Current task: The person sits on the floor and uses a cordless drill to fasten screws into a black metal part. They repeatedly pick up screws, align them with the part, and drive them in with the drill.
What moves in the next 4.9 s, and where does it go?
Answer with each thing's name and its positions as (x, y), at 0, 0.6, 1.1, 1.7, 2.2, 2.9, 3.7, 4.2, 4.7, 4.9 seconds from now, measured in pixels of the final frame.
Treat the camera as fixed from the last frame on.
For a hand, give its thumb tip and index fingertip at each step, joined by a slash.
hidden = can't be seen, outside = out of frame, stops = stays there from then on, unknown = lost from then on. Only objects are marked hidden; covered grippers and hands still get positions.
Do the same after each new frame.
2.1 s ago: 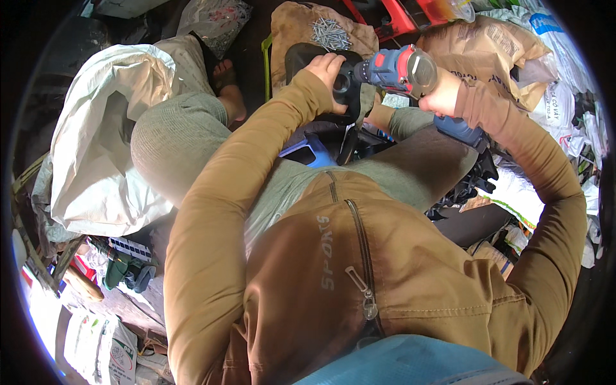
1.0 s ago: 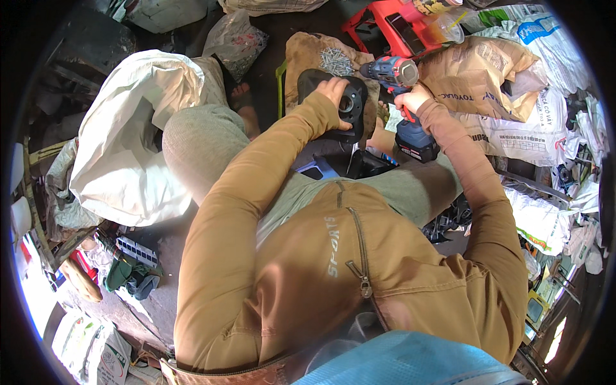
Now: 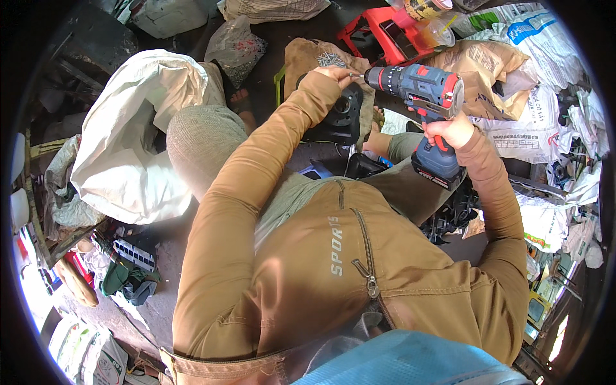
blue and red cordless drill: (428, 104) (432, 107) (423, 105) (397, 92) (383, 78) (383, 80) (389, 79) (405, 206) (401, 189) (401, 189)
left hand: (356, 80)/(353, 74) (354, 81)/(355, 74) (344, 87)/(347, 63) (330, 132)/(339, 91) (328, 126)/(339, 94) (331, 127)/(341, 94) (329, 127)/(338, 93) (325, 125)/(331, 97) (320, 124)/(328, 98) (319, 126)/(329, 95)
right hand: (428, 129)/(412, 106) (432, 136)/(415, 110) (425, 130)/(417, 115) (406, 117)/(404, 114) (402, 101)/(403, 101) (402, 102)/(392, 94) (412, 103)/(400, 89) (409, 219)/(405, 202) (424, 182)/(416, 151) (338, 127)/(355, 81)

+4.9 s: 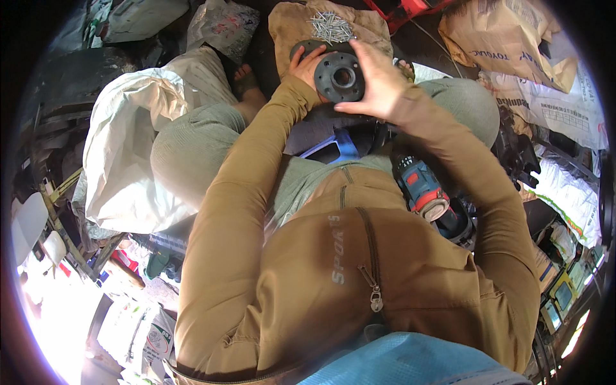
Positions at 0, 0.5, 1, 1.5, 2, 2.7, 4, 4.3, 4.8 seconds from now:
blue and red cordless drill: (428, 195) (428, 195) (428, 195) (428, 195) (428, 195) (422, 191) (477, 104) (490, 120) (498, 130)
black horn-shaped housing with round flange: (339, 79) (333, 72) (334, 72) (333, 73) (332, 75) (341, 79) (321, 116) stops
silver screw: hidden hidden hidden hidden hidden hidden (348, 28) (364, 40) (370, 51)
left hand: (332, 94)/(337, 57) (334, 97)/(336, 57) (334, 95)/(336, 57) (335, 93)/(336, 55) (335, 92)/(338, 55) (336, 93)/(339, 59) (357, 71)/(348, 24) (368, 49)/(374, 35) (364, 57)/(369, 44)
right hand: (345, 102)/(359, 41) (333, 100)/(337, 50) (332, 100)/(337, 50) (330, 98)/(339, 49) (331, 99)/(339, 46) (448, 205)/(436, 172) (482, 140)/(452, 95) (487, 156)/(459, 106) (496, 169)/(467, 119)

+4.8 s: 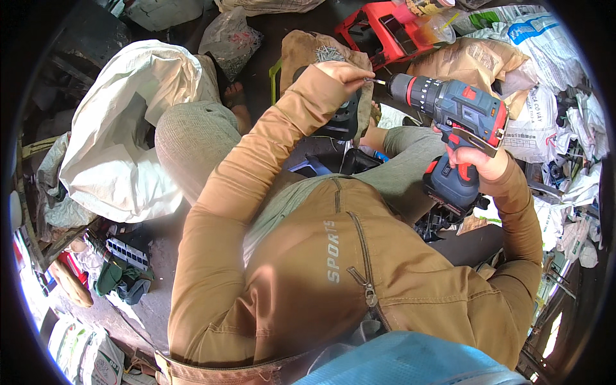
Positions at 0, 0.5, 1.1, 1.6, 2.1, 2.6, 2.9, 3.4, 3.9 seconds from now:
blue and red cordless drill: (462, 121) (422, 99) (397, 85) (392, 84) (392, 87) (416, 86) (405, 90) (398, 92) (433, 100)
black horn-shaped housing with round flange: (343, 117) (334, 105) (333, 104) (334, 103) (333, 104) (333, 102) (333, 103) (333, 102) (336, 109)
silver screw: (371, 80) (341, 85) hidden hidden hidden hidden hidden hidden hidden
left hand: (365, 83)/(370, 74) (315, 123)/(327, 74) (328, 120)/(337, 90) (330, 119)/(338, 87) (334, 121)/(338, 86) (326, 120)/(336, 87) (325, 119)/(335, 88) (323, 122)/(334, 87) (353, 75)/(350, 57)
right hand: (461, 157)/(438, 127) (421, 121)/(415, 113) (399, 105)/(392, 96) (399, 101)/(380, 84) (395, 101)/(379, 89) (412, 107)/(398, 91) (398, 104)/(394, 95) (392, 103)/(388, 92) (430, 123)/(413, 100)

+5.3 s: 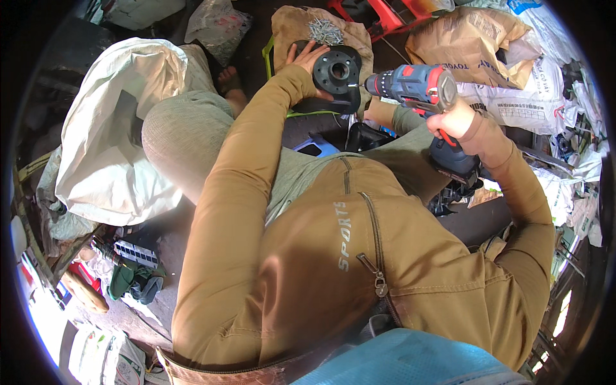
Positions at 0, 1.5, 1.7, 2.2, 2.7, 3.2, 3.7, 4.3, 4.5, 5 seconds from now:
blue and red cordless drill: (427, 98) (401, 92) (421, 86) (396, 65) (402, 61) (407, 63) (458, 81) (468, 102) (467, 94) (429, 90)
silver screw: hidden hidden hidden hidden hidden hidden (354, 34) (363, 50) (362, 45) hidden
left hand: (326, 100)/(330, 50) (327, 91)/(331, 59) (326, 92)/(329, 58) (325, 93)/(329, 59) (293, 87)/(296, 43) (293, 37)/(289, 23) (356, 43)/(357, 35) (356, 51)/(360, 41) (354, 51)/(358, 41) (298, 93)/(301, 42)
right hand: (427, 122)/(426, 116) (412, 118)/(400, 100) (425, 113)/(410, 87) (393, 79)/(390, 73) (400, 77)/(395, 71) (404, 78)/(403, 75) (457, 109)/(438, 86) (465, 129)/(456, 115) (464, 126)/(456, 115) (436, 122)/(426, 99)

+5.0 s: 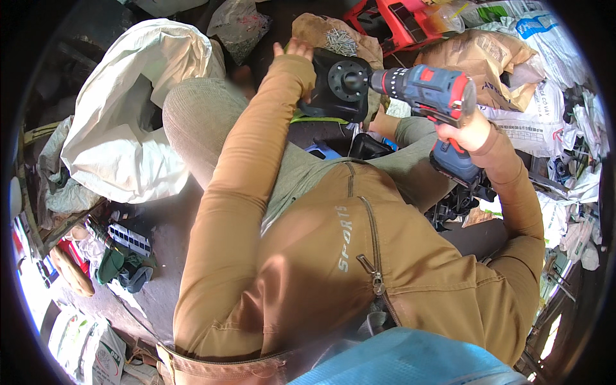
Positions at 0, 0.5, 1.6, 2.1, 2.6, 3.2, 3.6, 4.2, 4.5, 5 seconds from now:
blue and red cordless drill: (435, 102) (405, 96) (395, 94) (410, 149) (392, 175) (406, 177) stops
black horn-shaped housing with round flange: (339, 87) (344, 84) (342, 83) (343, 85) (378, 87) (488, 163) (428, 159) hidden hidden hidden
left hand: (311, 97)/(318, 49) (343, 102)/(346, 66) (344, 90)/(348, 69) (335, 98)/(340, 71) (346, 73)/(348, 56) (436, 134)/(480, 110) (329, 82)/(340, 50) (362, 35)/(370, 12) (369, 50)/(372, 35) (365, 66)/(369, 54)
right hand: (439, 133)/(431, 110) (412, 119)/(398, 99) (406, 113)/(393, 102) (410, 169)/(402, 155) (395, 196)/(399, 174) (476, 174)/(471, 162) (441, 176)/(435, 169) (484, 115)/(484, 111) unknown

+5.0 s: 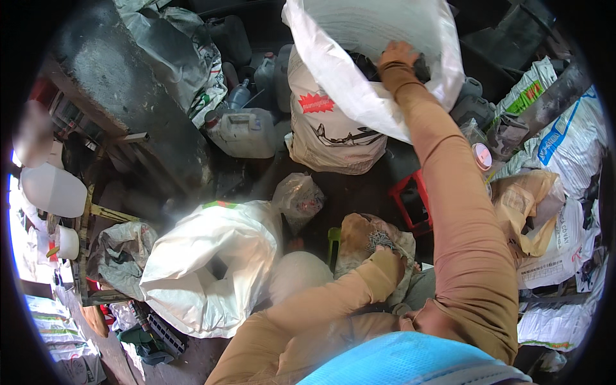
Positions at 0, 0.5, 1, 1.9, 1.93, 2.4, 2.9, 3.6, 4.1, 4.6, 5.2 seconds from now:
black horn-shaped housing: hidden (399, 60) (397, 30) (368, 291) (369, 292) (372, 280) (381, 285) (372, 288) stops
round black flange with holes: hidden hidden hidden hidden hidden hidden hidden hidden hidden (213, 280) (386, 286)
left hand: (394, 276)/(400, 261) (390, 275)/(401, 250) (394, 219)/(391, 208) (376, 296)/(379, 274) (377, 296)/(381, 275) (369, 293)/(378, 278) (380, 289)/(392, 264) (218, 252)/(217, 251) (219, 253)/(216, 251) (206, 282)/(199, 270) (375, 286)/(374, 276)
right hand: (388, 53)/(397, 43) (417, 57)/(421, 49) (426, 44)/(430, 41) (396, 327)/(393, 305) (397, 328)/(392, 302) (406, 298)/(407, 280) (405, 295)/(407, 277) (405, 294)/(402, 278) (402, 294)/(401, 278) (405, 287)/(402, 272) (405, 282)/(399, 273)

